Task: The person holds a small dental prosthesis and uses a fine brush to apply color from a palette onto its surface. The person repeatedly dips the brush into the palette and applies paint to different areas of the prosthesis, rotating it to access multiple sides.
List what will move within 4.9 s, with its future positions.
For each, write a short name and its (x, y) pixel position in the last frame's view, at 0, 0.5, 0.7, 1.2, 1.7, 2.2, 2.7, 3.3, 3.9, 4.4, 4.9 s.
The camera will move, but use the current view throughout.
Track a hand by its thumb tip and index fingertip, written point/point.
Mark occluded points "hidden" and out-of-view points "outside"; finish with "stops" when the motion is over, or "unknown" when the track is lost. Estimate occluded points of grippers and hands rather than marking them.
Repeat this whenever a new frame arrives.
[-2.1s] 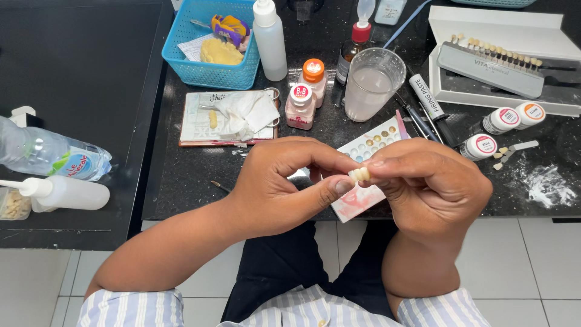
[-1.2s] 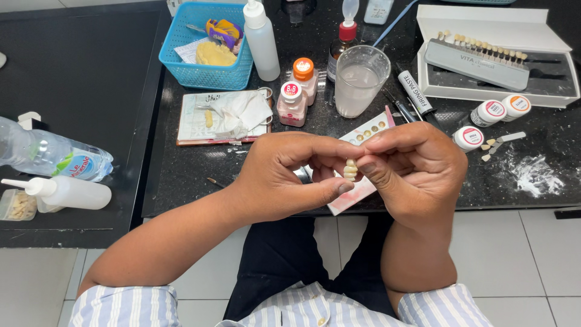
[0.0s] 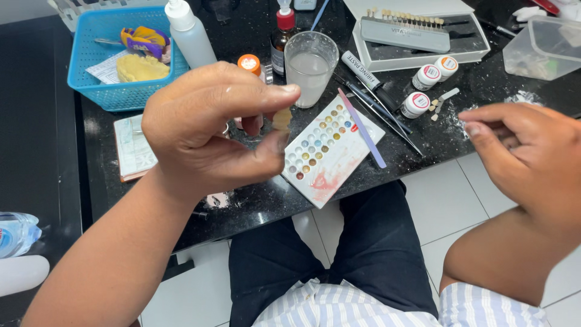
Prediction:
small ivory dental bridge prosthesis: (281, 119) (266, 97) (267, 101) (284, 100) (290, 105) (282, 99) (286, 99) (296, 112) (297, 116) (294, 110) (302, 124)
fine brush with long dark blue handle: (375, 105) (375, 105) (357, 100) (347, 93) (373, 86) (414, 76) (487, 57) (442, 153) (452, 150) (373, 159) (373, 161)
left hand: (282, 118)/(289, 90) (271, 104)/(269, 75) (266, 110)/(268, 77) (280, 111)/(289, 80) (286, 117)/(296, 87) (279, 111)/(288, 79) (284, 113)/(297, 74) (295, 122)/(306, 92) (294, 127)/(303, 96) (287, 121)/(295, 97) (294, 138)/(301, 112)
right hand: (474, 127)/(474, 113) (390, 102)/(385, 98) (376, 105)/(378, 99) (374, 101)/(377, 95) (354, 93)/(356, 78) (347, 89)/(358, 78) (512, 42)/(515, 32) (422, 154)/(407, 140) (399, 156)/(400, 139) (346, 178)/(355, 163) (343, 180)/(351, 168)

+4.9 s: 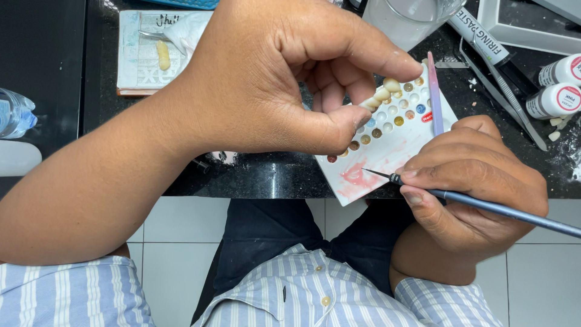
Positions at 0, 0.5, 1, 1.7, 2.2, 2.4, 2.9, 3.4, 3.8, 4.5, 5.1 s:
small ivory dental bridge prosthesis: (380, 94) (382, 103) (393, 142) (399, 149) (406, 147) (406, 147) (408, 150) stops
fine brush with long dark blue handle: (486, 205) (487, 208) (565, 221) (534, 232) (539, 235) (540, 234) (535, 237) (530, 237) stops
left hand: (359, 111)/(389, 73) (364, 110)/(396, 81) (370, 155)/(413, 122) (385, 165)/(409, 135) (394, 167)/(421, 130) (394, 166)/(416, 128) (395, 167)/(412, 137) (394, 169)/(412, 138) (394, 170)/(413, 139) (394, 169)/(413, 138) (399, 171)/(418, 137)
right hand: (400, 186)/(419, 174) (394, 188)/(414, 178) (511, 200)/(560, 182) (466, 202)/(504, 185) (472, 210)/(501, 190) (472, 201)/(502, 184) (459, 208)/(486, 192) (452, 211)/(475, 195) (453, 206)/(478, 193) (457, 212)/(479, 198) (456, 211)/(480, 197)

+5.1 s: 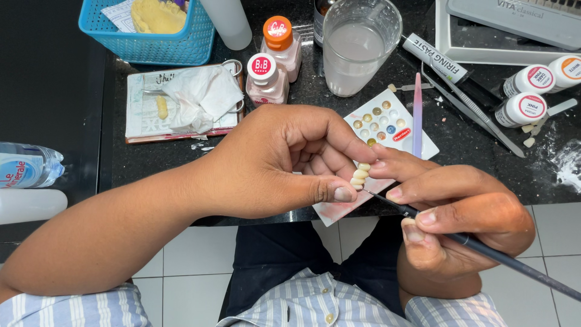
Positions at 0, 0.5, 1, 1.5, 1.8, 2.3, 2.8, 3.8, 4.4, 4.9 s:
small ivory dental bridge prosthesis: (360, 176) (360, 176) (349, 130) (351, 137) (351, 137) (327, 179) (295, 195) (314, 214) (321, 214) (316, 217)
fine brush with long dark blue handle: (478, 246) (478, 246) (444, 257) (425, 257) (480, 230) (549, 249) (531, 255) (416, 260) (424, 268) (422, 260)
left hand: (352, 192)/(369, 160) (350, 193)/(361, 167) (339, 147)/(348, 112) (341, 156)/(353, 120) (352, 154)/(364, 113) (322, 219)/(310, 159) (296, 214)/(289, 178) (314, 230)/(309, 210) (316, 227)/(316, 193) (314, 224)/(321, 202)
right hand: (415, 225)/(434, 210) (418, 229)/(434, 210) (364, 213)/(374, 215) (346, 214)/(360, 216) (420, 202)/(446, 191) (503, 202)/(536, 201) (494, 215)/(539, 200) (372, 236)/(400, 217) (381, 251)/(409, 225) (380, 244)/(405, 221)

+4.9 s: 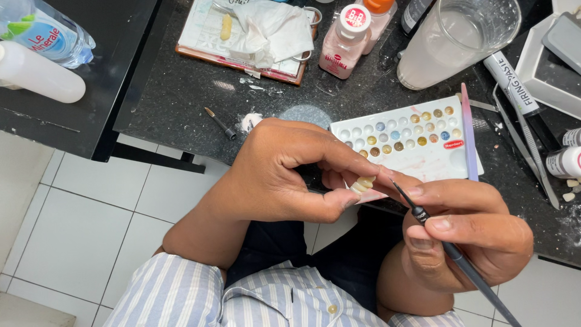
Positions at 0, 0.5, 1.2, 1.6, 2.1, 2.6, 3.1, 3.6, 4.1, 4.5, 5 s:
fine brush with long dark blue handle: (457, 257) (454, 258) (456, 260) (454, 258) (453, 260) (450, 259) (449, 260) (449, 259) (446, 256) stops
left hand: (355, 191)/(375, 171) (350, 197)/(366, 170) (355, 194)/(366, 170) (351, 197)/(364, 174) (350, 195)/(359, 175) (350, 196)/(359, 176) (351, 197)/(358, 176) (350, 195)/(359, 175) (350, 192)/(363, 172) (351, 185)/(364, 167) (352, 185)/(363, 166)
right hand: (416, 230)/(449, 217) (408, 231)/(433, 216) (408, 235)/(430, 219) (403, 234)/(428, 220) (400, 235)/(425, 222) (393, 236)/(419, 221) (390, 230)/(417, 221) (389, 230)/(412, 219) (390, 223)/(414, 214) (388, 225)/(417, 213) (388, 215)/(410, 208)

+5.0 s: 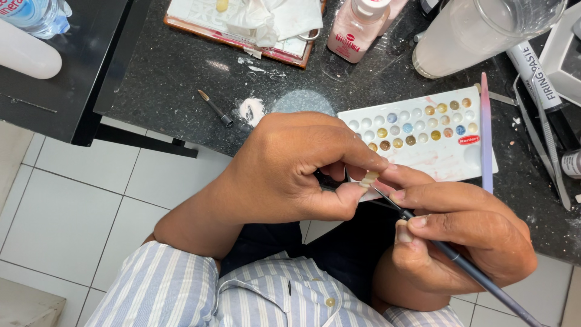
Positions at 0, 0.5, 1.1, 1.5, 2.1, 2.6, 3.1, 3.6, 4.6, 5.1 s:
small ivory dental bridge prosthesis: (369, 179) (369, 180) (369, 181) (369, 176) (365, 165) (364, 170) (365, 166) (367, 167) stops
fine brush with long dark blue handle: (458, 259) (459, 261) (461, 261) (471, 264) (454, 256) (473, 262) (432, 259) stops
left hand: (364, 182)/(378, 162) (363, 181)/(379, 165) (365, 183)/(380, 166) (362, 183)/(376, 157) (358, 173)/(372, 142) (353, 179)/(364, 153) (356, 178)/(370, 148) (359, 178)/(373, 146) (356, 181)/(372, 149) (356, 181)/(376, 152)
right hand: (398, 214)/(425, 209) (398, 218)/(427, 211) (400, 221)/(429, 214) (421, 227)/(457, 224) (400, 207)/(420, 205) (422, 243)/(463, 226) (381, 229)/(421, 223) (381, 224)/(420, 221) (382, 232)/(418, 223) (382, 233)/(414, 221)

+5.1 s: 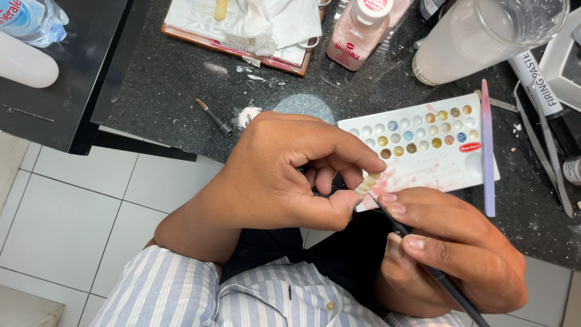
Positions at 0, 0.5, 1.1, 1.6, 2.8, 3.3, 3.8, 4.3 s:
fine brush with long dark blue handle: (436, 272) (447, 270) (455, 262) (461, 265) (447, 272) (449, 273) (446, 272) (463, 258)
left hand: (357, 193)/(376, 164) (354, 195)/(376, 167) (355, 187)/(370, 153) (355, 193)/(375, 165) (355, 198)/(377, 171) (359, 200)/(374, 171) (357, 202)/(372, 171) (354, 196)/(372, 165)
right hand: (383, 245)/(416, 234) (396, 238)/(430, 232) (411, 217)/(430, 220) (408, 231)/(442, 223) (393, 245)/(424, 233) (391, 246)/(424, 237) (392, 245)/(426, 236) (413, 198)/(435, 209)

